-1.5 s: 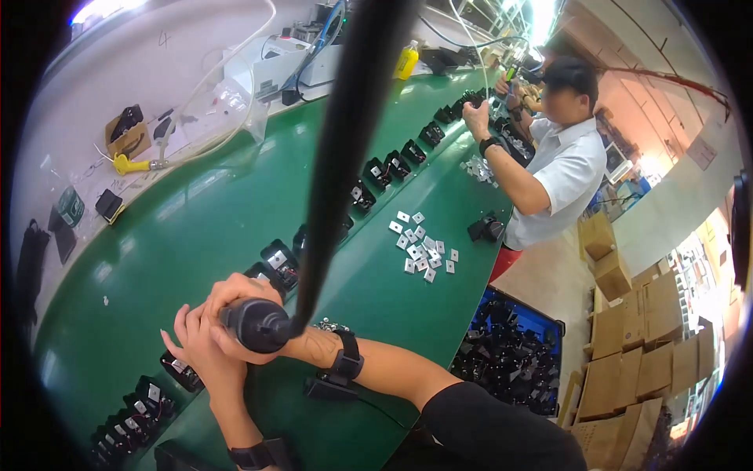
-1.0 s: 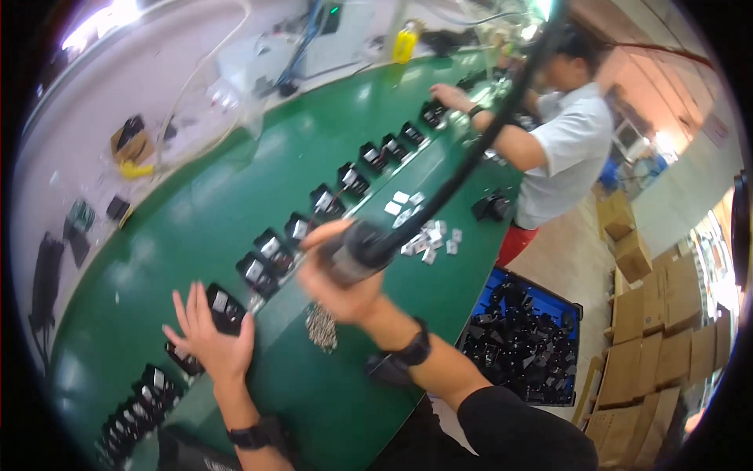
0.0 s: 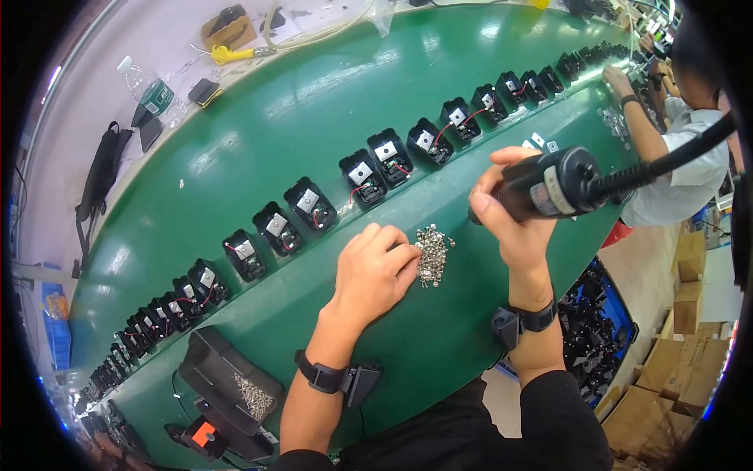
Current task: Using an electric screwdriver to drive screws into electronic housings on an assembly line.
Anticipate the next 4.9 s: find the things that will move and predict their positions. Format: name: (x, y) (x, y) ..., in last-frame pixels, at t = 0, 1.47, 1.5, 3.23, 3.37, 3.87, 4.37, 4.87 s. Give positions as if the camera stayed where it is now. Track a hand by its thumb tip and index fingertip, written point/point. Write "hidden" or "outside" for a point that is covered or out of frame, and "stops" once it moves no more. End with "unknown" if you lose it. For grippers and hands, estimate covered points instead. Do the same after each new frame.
black electric screwdriver: (535, 188) (569, 282) (568, 282) (448, 137) (439, 133) (442, 143) (450, 148) (397, 172)
black housing with metal plate: (391, 158) (391, 158) (391, 158) (362, 183) (359, 180) (359, 184) (370, 177) (367, 174)
left hand: (415, 259)/(414, 254) (432, 237)/(418, 207) (434, 237)/(419, 207) (382, 203)/(350, 155) (381, 201)/(348, 154) (380, 204)/(348, 155) (385, 198)/(357, 153) (351, 196)/(337, 162)
right hand: (476, 194)/(497, 153) (546, 323)/(601, 267) (548, 323)/(604, 269) (393, 144)/(418, 99) (388, 141)/(411, 98) (391, 149)/(415, 105) (375, 164)/(394, 128) (338, 178)/(347, 167)

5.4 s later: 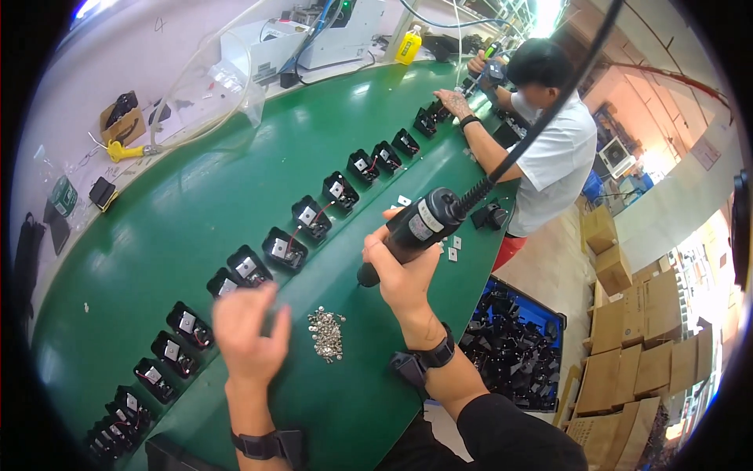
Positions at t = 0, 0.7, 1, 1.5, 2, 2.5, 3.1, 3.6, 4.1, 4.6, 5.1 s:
black electric screwdriver: (411, 233) (423, 249) (424, 253) (426, 263) (417, 257) (372, 263) (358, 269) (288, 241) (277, 258) (273, 251) (305, 242)
black housing with metal plate: (249, 268) (249, 268) (249, 268) (249, 268) (249, 268) (249, 268) (249, 268) (249, 268) (245, 291) stops
left hand: (282, 312)/(272, 289) (334, 332)/(329, 325) (334, 332)/(332, 324) (338, 334)/(338, 324) (276, 296)/(282, 284) (255, 289)/(275, 285) (272, 296)/(296, 306) (246, 309)/(204, 268) (258, 309)/(221, 268) (262, 307)/(225, 270) (261, 306)/(224, 273)
right hand: (369, 241)/(386, 214) (371, 255)/(391, 225) (366, 257)/(386, 230) (363, 265)/(386, 236) (353, 268)/(374, 229) (318, 279)/(342, 229) (350, 271)/(363, 203) (243, 248)/(264, 198) (227, 271)/(235, 232) (227, 258)/(222, 231) (269, 246)/(292, 188)

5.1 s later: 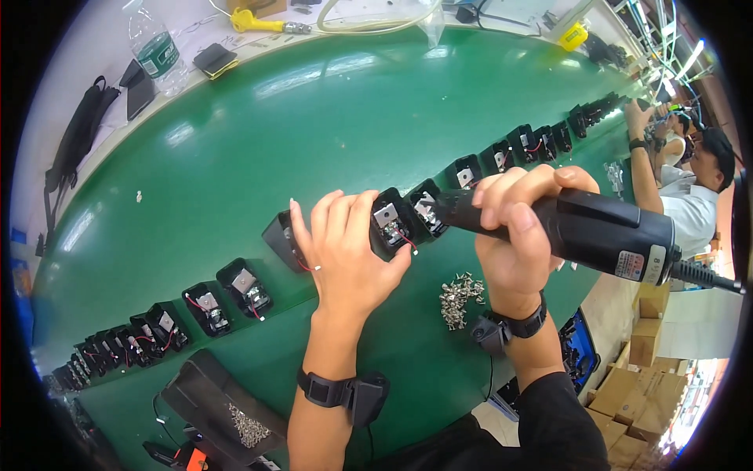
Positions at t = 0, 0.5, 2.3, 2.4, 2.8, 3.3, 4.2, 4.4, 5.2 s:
black electric screwdriver: (565, 227) (542, 213) (558, 248) (559, 248) (557, 240) (570, 249) (527, 220) (509, 214) (445, 243)
black housing with metal plate: (392, 223) (385, 222) (390, 215) (390, 215) (390, 215) (390, 215) (384, 228) (382, 228) (369, 243)
left hand: (398, 243)/(374, 195) (394, 246)/(370, 198) (399, 237)/(401, 232) (400, 238)/(400, 232) (399, 234)/(398, 230) (408, 241)/(388, 194) (385, 245)/(376, 191) (385, 246)/(375, 191) (358, 228)/(355, 198)
right hand: (515, 210)/(568, 163) (471, 211)/(508, 158) (518, 247)/(564, 200) (517, 246)/(563, 201) (525, 240)/(565, 196) (523, 249)/(567, 197) (473, 218)/(505, 162) (461, 209)/(491, 159) (380, 243)/(398, 231)

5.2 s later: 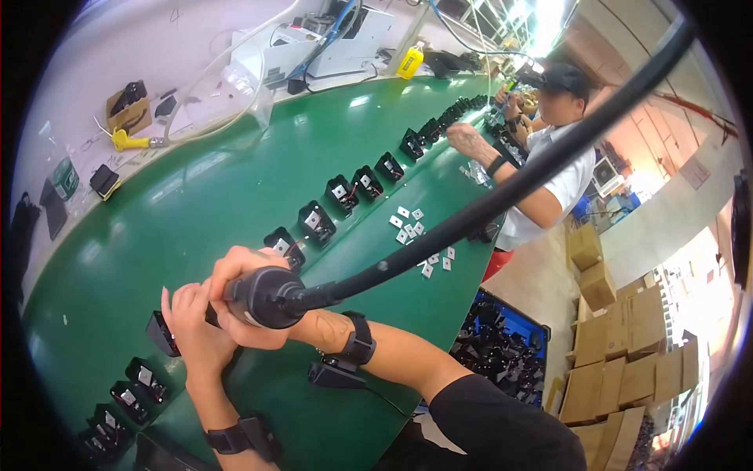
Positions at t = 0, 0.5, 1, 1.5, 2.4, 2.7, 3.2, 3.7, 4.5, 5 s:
black electric screwdriver: (261, 297) (248, 277) (259, 285) (400, 260) (460, 379) (456, 387) (346, 310) (277, 285) (288, 267) (302, 291)
black housing with metal plate: (219, 313) (214, 321) (220, 319) (206, 324) stops
black housing with metal plate: (255, 279) (255, 279) (255, 279) (255, 279) (255, 279) (255, 279) (255, 279) (234, 307) stops
left hand: (223, 309)/(211, 284) (234, 315)/(213, 281) (242, 326)/(209, 287) (327, 365)/(309, 335) (295, 386)/(309, 382) (287, 393)/(310, 400) (246, 347)/(220, 296) (244, 332)/(220, 286) (249, 322)/(227, 282) (244, 326)/(226, 285)
right hand: (216, 311)/(216, 298) (211, 305)/(210, 274) (224, 302)/(230, 273) (370, 263)/(382, 233) (480, 410)/(485, 354) (481, 415)/(491, 358) (328, 315)/(340, 258) (256, 287)/(268, 239) (240, 283)/(242, 246) (242, 295)/(254, 269)

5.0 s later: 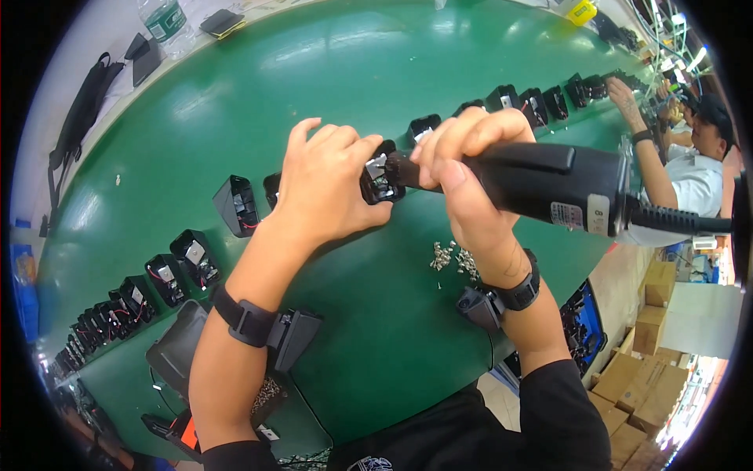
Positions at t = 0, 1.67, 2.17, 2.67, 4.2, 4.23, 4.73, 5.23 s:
black electric screwdriver: (520, 180) (620, 291) (623, 272) (570, 154) (542, 134) (554, 144) (603, 176) (593, 158)
black housing with metal plate: (381, 174) (329, 191) stops
left hand: (379, 198)/(377, 145) (424, 214)/(435, 243) (445, 220)/(439, 242) (423, 176)/(420, 118) (397, 179)/(399, 130) (398, 180)/(399, 131) (267, 390)/(182, 338) (258, 342)/(193, 292)
right hand: (430, 156)/(467, 129) (638, 340)/(673, 278) (644, 301)/(676, 241) (533, 137)/(560, 98) (488, 132)/(515, 98) (507, 135)/(533, 99) (574, 185)/(583, 142) (566, 183)/(576, 150)

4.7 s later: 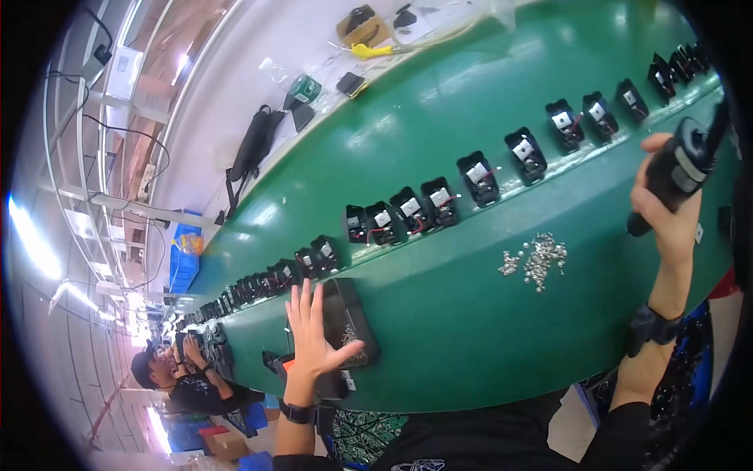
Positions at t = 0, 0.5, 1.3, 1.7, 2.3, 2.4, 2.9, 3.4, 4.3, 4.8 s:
black electric screwdriver: (673, 174) (650, 154) (622, 135) (608, 168) (635, 177) (633, 182) (651, 306) (617, 249) (649, 237) (627, 227)
black housing with metal plate: (355, 224) (355, 224) (344, 234) (344, 233) (344, 233) (344, 233) (344, 233) (344, 233) hidden hidden
left hand: (365, 341)/(320, 287) (369, 300)/(336, 258) (320, 217)/(314, 203) (508, 280)/(518, 249) (514, 265)/(513, 258) (515, 263)/(514, 256) (507, 225)/(512, 221) (451, 193)/(461, 214) (512, 265)/(509, 257) (515, 261)/(501, 259)
right hand: (638, 190)/(646, 137) (618, 187)/(630, 148) (611, 182)/(620, 140) (598, 198)/(614, 166) (603, 196)/(621, 176) (601, 196)/(621, 173) (609, 304)/(656, 248) (538, 220)/(574, 173) (556, 183)/(593, 153) (542, 183)/(577, 147)

